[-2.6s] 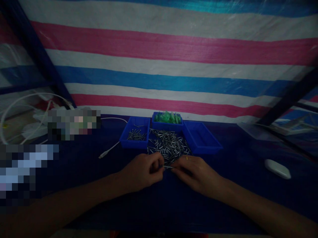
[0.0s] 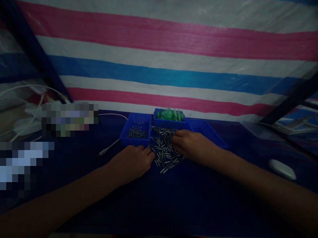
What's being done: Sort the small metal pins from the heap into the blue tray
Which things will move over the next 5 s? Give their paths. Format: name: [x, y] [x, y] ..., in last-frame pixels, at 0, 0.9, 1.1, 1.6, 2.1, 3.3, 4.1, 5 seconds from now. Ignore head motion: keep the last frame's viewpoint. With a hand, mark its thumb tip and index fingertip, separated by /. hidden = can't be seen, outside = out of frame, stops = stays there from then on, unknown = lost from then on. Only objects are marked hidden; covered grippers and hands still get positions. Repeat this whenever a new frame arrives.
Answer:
small metal pin: hidden [155, 127] [155, 127] [157, 131] [171, 180] [171, 178] [171, 181] [170, 181]
left hand: [149, 161]/[148, 161] [158, 188]/[157, 185] [158, 188]/[157, 185] [160, 182]/[158, 178] [162, 177]/[160, 175] [166, 182]/[161, 182] [167, 184]/[162, 187] [166, 184]/[161, 186]
right hand: [175, 144]/[175, 146] [160, 132]/[159, 133] [160, 132]/[159, 134] [163, 136]/[162, 137] [180, 185]/[177, 190] [178, 183]/[175, 183] [177, 188]/[175, 188] [177, 188]/[175, 187]

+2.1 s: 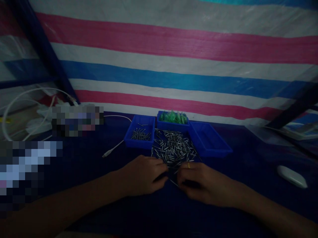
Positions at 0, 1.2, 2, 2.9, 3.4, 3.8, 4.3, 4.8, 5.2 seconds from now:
left hand: [165, 179]/[163, 177] [169, 184]/[164, 184] [170, 186]/[165, 189] [169, 187]/[164, 189] [169, 186]/[165, 189] [169, 187]/[164, 190] [169, 184]/[166, 186] [173, 182]/[173, 182] [171, 184]/[175, 184]
right hand: [184, 188]/[181, 193] [182, 186]/[179, 186] [181, 191]/[179, 191] [181, 191]/[179, 190] [181, 191]/[179, 191] [180, 194]/[180, 192] [180, 184]/[180, 185] [180, 184]/[178, 186] [178, 186]/[177, 186]

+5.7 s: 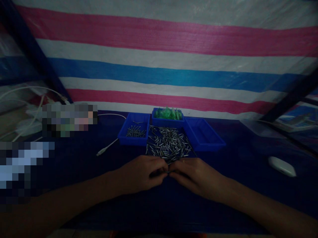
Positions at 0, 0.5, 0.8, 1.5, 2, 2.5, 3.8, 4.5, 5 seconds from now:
small metal pin: [168, 172] [172, 173] [171, 174] [169, 166] [171, 165] [162, 152] hidden hidden hidden
small metal pin: hidden hidden hidden hidden hidden hidden hidden [170, 166] [170, 175]
left hand: [164, 176]/[165, 177] [169, 179]/[166, 181] [167, 178]/[166, 179] [166, 170]/[167, 169] [167, 169]/[168, 167] [161, 154]/[165, 150] [157, 177]/[155, 175] [164, 180]/[157, 176] [165, 175]/[159, 175]
right hand: [172, 176]/[169, 176] [178, 176]/[179, 179] [179, 177]/[179, 180] [176, 169]/[175, 172] [178, 171]/[178, 174] [178, 161]/[175, 161] [154, 127]/[153, 130] [177, 166]/[176, 170] [179, 178]/[177, 181]

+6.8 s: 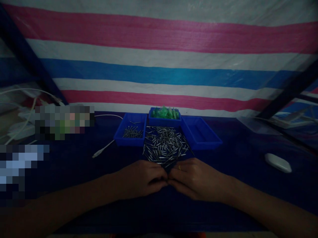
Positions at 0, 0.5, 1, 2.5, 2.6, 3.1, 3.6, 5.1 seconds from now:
small metal pin: [167, 180] [165, 176] [168, 184] [169, 174] [169, 174] [164, 169] [162, 164] hidden
left hand: [165, 185]/[166, 185] [161, 181]/[158, 182] [165, 182]/[155, 183] [165, 179]/[168, 177] [166, 180]/[168, 176] [158, 172]/[156, 175] [155, 160]/[152, 161] [151, 184]/[148, 185]
right hand: [171, 183]/[175, 185] [172, 176]/[175, 179] [170, 185]/[175, 188] [172, 179]/[175, 185] [172, 179]/[174, 184] [172, 173]/[174, 177] [172, 164]/[170, 165] [158, 138]/[157, 138]

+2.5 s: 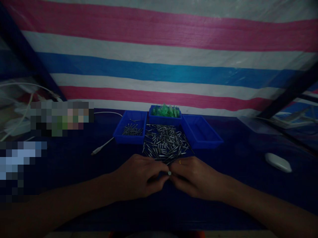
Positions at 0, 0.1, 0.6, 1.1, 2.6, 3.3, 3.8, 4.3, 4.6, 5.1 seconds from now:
small metal pin: [169, 173] [169, 173] [164, 167] [162, 162] hidden hidden hidden hidden hidden hidden
left hand: [165, 178]/[168, 175] [167, 179]/[168, 174] [158, 170]/[156, 173] [154, 158]/[152, 159] [151, 182]/[148, 183] [162, 177]/[156, 176] [164, 183]/[161, 184] [158, 173]/[157, 175] [161, 175]/[159, 177] [165, 179]/[165, 177]
right hand: [172, 178]/[175, 183] [172, 178]/[174, 183] [172, 171]/[174, 175] [172, 162]/[170, 163] [159, 136]/[157, 135] [175, 175]/[171, 177] [174, 179]/[174, 180] [173, 175]/[172, 178] [173, 175]/[172, 178] [172, 177]/[172, 182]

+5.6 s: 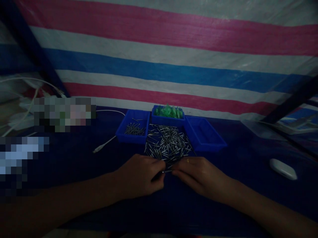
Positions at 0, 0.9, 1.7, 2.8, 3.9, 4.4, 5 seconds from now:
left hand: [160, 176]/[158, 178] [168, 174]/[168, 171] [163, 170]/[164, 170] [140, 125]/[140, 121] [157, 185]/[154, 183] [158, 184]/[153, 182] [163, 178]/[157, 176]
right hand: [174, 175]/[172, 177] [174, 175]/[175, 180] [177, 169]/[174, 168] [175, 128]/[174, 130] [162, 127]/[160, 130] [163, 127]/[163, 132] [174, 162]/[172, 161]

